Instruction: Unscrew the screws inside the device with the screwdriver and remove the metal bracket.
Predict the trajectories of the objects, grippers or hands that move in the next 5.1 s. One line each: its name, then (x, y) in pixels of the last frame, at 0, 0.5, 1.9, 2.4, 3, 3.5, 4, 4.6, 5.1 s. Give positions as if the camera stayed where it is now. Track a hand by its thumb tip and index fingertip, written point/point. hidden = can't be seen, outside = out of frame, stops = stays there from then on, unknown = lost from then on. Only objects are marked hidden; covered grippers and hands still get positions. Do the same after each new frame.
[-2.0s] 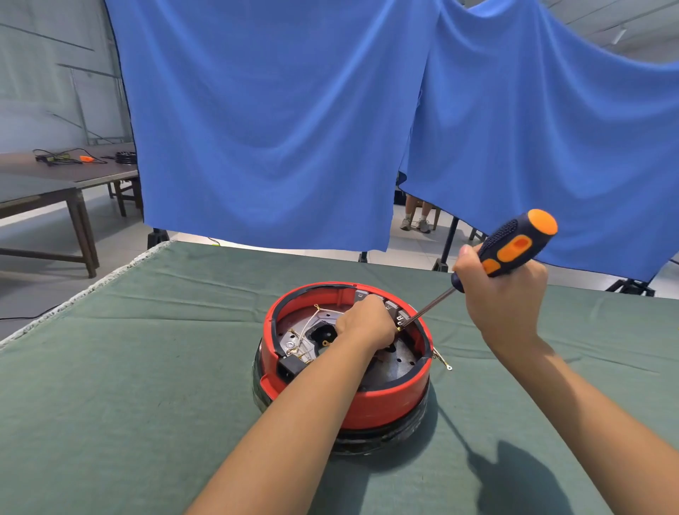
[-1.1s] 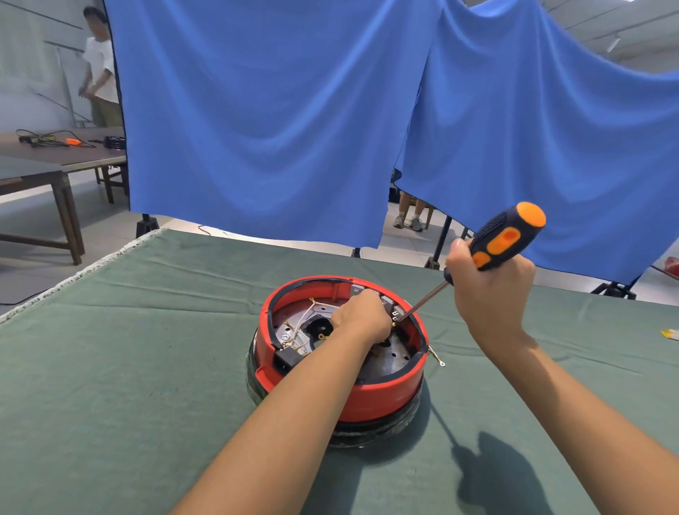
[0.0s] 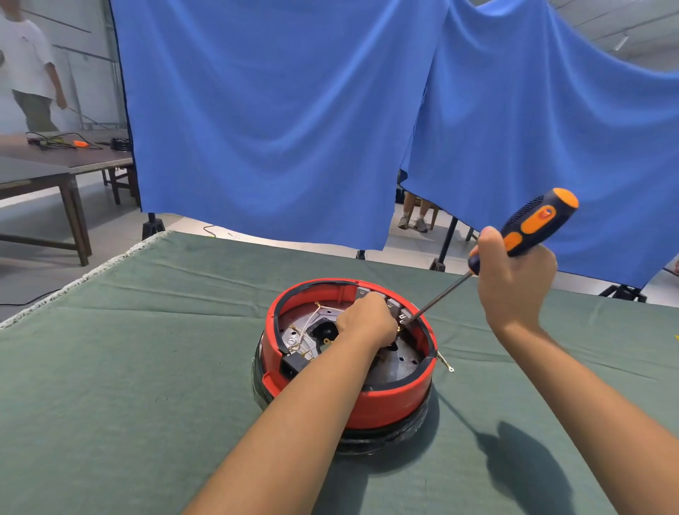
black and orange screwdriver: (491, 253) (475, 264) (494, 260) (477, 275) (482, 249) (478, 266) (483, 244) (474, 262) (483, 249)
left hand: (385, 322)/(386, 316) (381, 324)/(385, 318) (363, 312)/(377, 310) (375, 314)/(370, 311) stops
right hand: (488, 232)/(475, 260) (462, 242)/(470, 276) (486, 235)/(474, 266) (470, 252)/(462, 277) (491, 228)/(469, 253) (474, 242)/(468, 274) (489, 224)/(471, 245) (470, 243)/(464, 270) (483, 229)/(469, 250)

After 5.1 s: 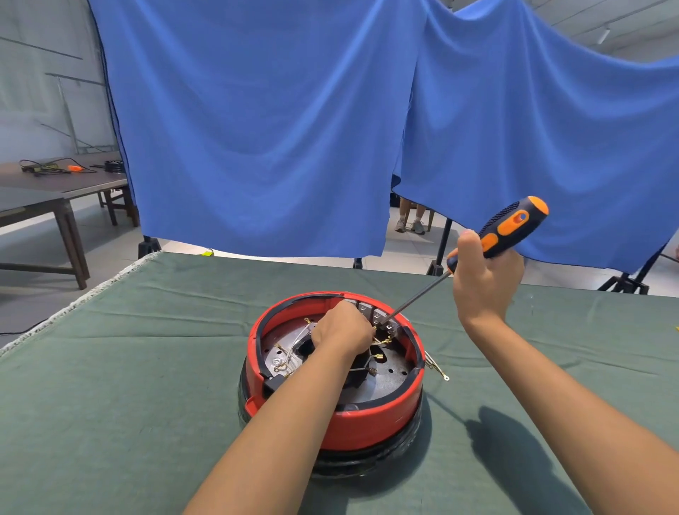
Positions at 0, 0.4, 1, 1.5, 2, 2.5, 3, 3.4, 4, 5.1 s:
black and orange screwdriver: (467, 255) (475, 260) (440, 280) (459, 253) (443, 272) (461, 244) (456, 252) (451, 260) (455, 275) (457, 261)
left hand: (361, 325)/(359, 320) (361, 324)/(359, 321) (362, 325)/(359, 319) (358, 326)/(357, 321) (357, 327)/(357, 321) (356, 326)/(355, 322) (359, 328)/(359, 328) (364, 322)/(363, 336) (351, 331)/(356, 332) (353, 331)/(359, 340)
right hand: (465, 235)/(454, 256) (478, 238)/(461, 262) (423, 260)/(433, 290) (459, 233)/(449, 254) (436, 249)/(439, 279) (463, 225)/(451, 247) (451, 233)/(444, 259) (456, 240)/(447, 259) (449, 250)/(439, 275) (455, 241)/(442, 263)

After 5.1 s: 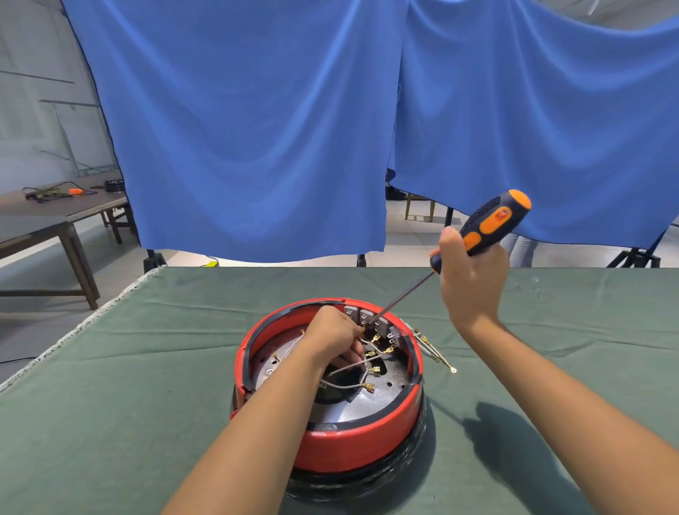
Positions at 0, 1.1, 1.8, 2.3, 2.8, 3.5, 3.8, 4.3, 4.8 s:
black and orange screwdriver: (452, 252) (439, 247) (458, 245) (450, 254) (455, 248) (456, 250) (447, 261) (438, 262) (434, 244)
left hand: (356, 330)/(362, 339) (351, 333)/(360, 341) (355, 331)/(361, 343) (353, 332)/(360, 342) (351, 334)/(360, 345) (326, 316)/(335, 321) (336, 327)/(344, 337) (341, 328)/(347, 335) (341, 330)/(346, 336)
right hand: (448, 232)/(437, 255) (438, 225)/(431, 247) (455, 221)/(439, 247) (445, 231)/(432, 252) (457, 226)/(445, 248) (455, 229)/(441, 254) (439, 235)/(428, 263) (429, 237)/(419, 261) (434, 224)/(424, 249)

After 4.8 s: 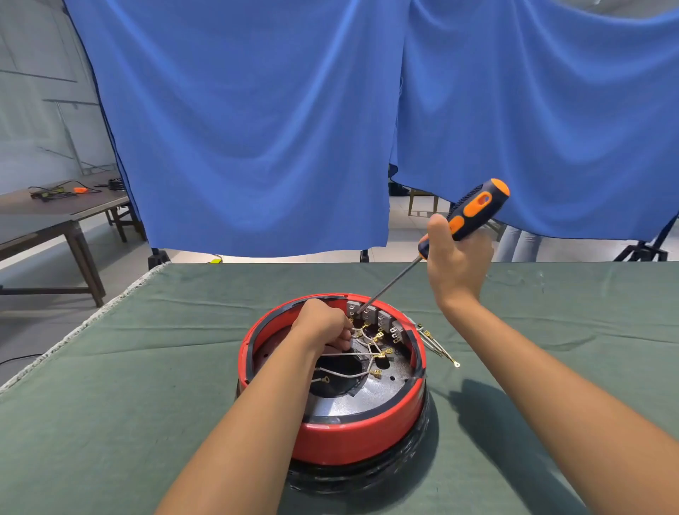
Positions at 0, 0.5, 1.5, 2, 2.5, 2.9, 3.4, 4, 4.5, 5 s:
black and orange screwdriver: (437, 238) (445, 240) (444, 240) (435, 232) (463, 266) (483, 266) (432, 236) (387, 197) (422, 242) (462, 310)
bent metal wire bracket with brass terminals: (361, 349) (362, 350) (363, 349) (361, 349) (360, 313) (368, 284) (375, 223) (334, 212) (390, 260) (445, 330)
left hand: (344, 325)/(349, 331) (340, 326)/(350, 331) (338, 326)/(348, 331) (340, 315)/(345, 326) (334, 289)/(340, 304) (323, 260)/(332, 268) (335, 213)/(339, 220) (317, 206)/(328, 216) (350, 253)/(364, 268) (358, 303)/(366, 315)
right hand: (437, 218)/(426, 243) (446, 218)/(434, 241) (446, 217)/(437, 239) (437, 212)/(427, 234) (464, 240)/(445, 263) (480, 234)/(459, 263) (407, 192)/(414, 201) (351, 214)/(372, 215) (400, 258)/(413, 257) (450, 329)/(463, 320)

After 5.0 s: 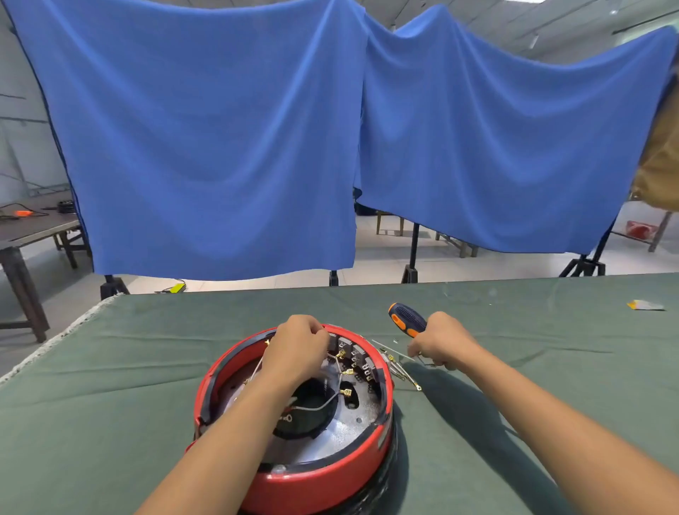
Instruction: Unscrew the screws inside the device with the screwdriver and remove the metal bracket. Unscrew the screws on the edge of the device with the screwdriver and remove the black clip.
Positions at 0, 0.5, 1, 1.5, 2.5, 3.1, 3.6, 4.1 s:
black and orange screwdriver: (422, 332) (423, 294) (402, 226) (429, 281) (445, 359) (450, 378) (452, 377) (441, 375)
round red and black device: (294, 427) (294, 427) (297, 428) (336, 393) (337, 402) stops
bent metal wire bracket with brass terminals: (403, 357) (425, 371) stops
left hand: (320, 332)/(328, 344) (321, 339)/(328, 352) (279, 374)/(280, 387) (303, 341)/(313, 350) (309, 386)/(304, 393) (319, 388)/(301, 399) (348, 401)/(346, 403) (351, 402)/(350, 407)
right hand: (412, 352)/(423, 342) (397, 302)/(420, 309) (377, 197)/(398, 227) (421, 247)/(415, 282) (456, 328)/(471, 351) (461, 356)/(468, 367) (482, 347)/(495, 327) (441, 384)/(469, 360)

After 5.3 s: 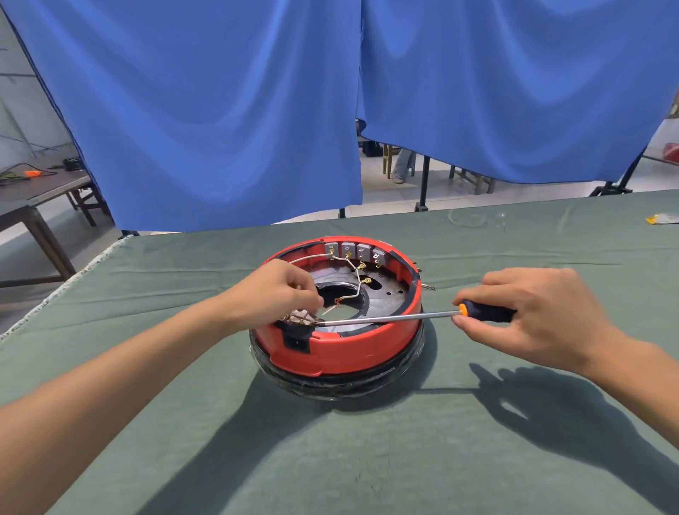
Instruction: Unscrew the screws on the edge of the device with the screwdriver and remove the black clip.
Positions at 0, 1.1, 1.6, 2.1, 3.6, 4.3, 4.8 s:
black and orange screwdriver: (463, 311) (473, 306) (464, 308) (464, 308) (461, 331) (464, 319) (462, 324)
left hand: (323, 300)/(311, 315) (322, 318)/(312, 327) (330, 313)/(308, 321) (322, 315)/(306, 325) (308, 326)/(295, 327) (318, 321)/(304, 328) (303, 329)/(296, 332)
right hand: (461, 309)/(470, 321) (478, 302)/(490, 318) (467, 307)/(481, 319) (462, 306)/(475, 317) (461, 327)/(479, 340) (465, 319)/(482, 329) (461, 327)/(481, 336)

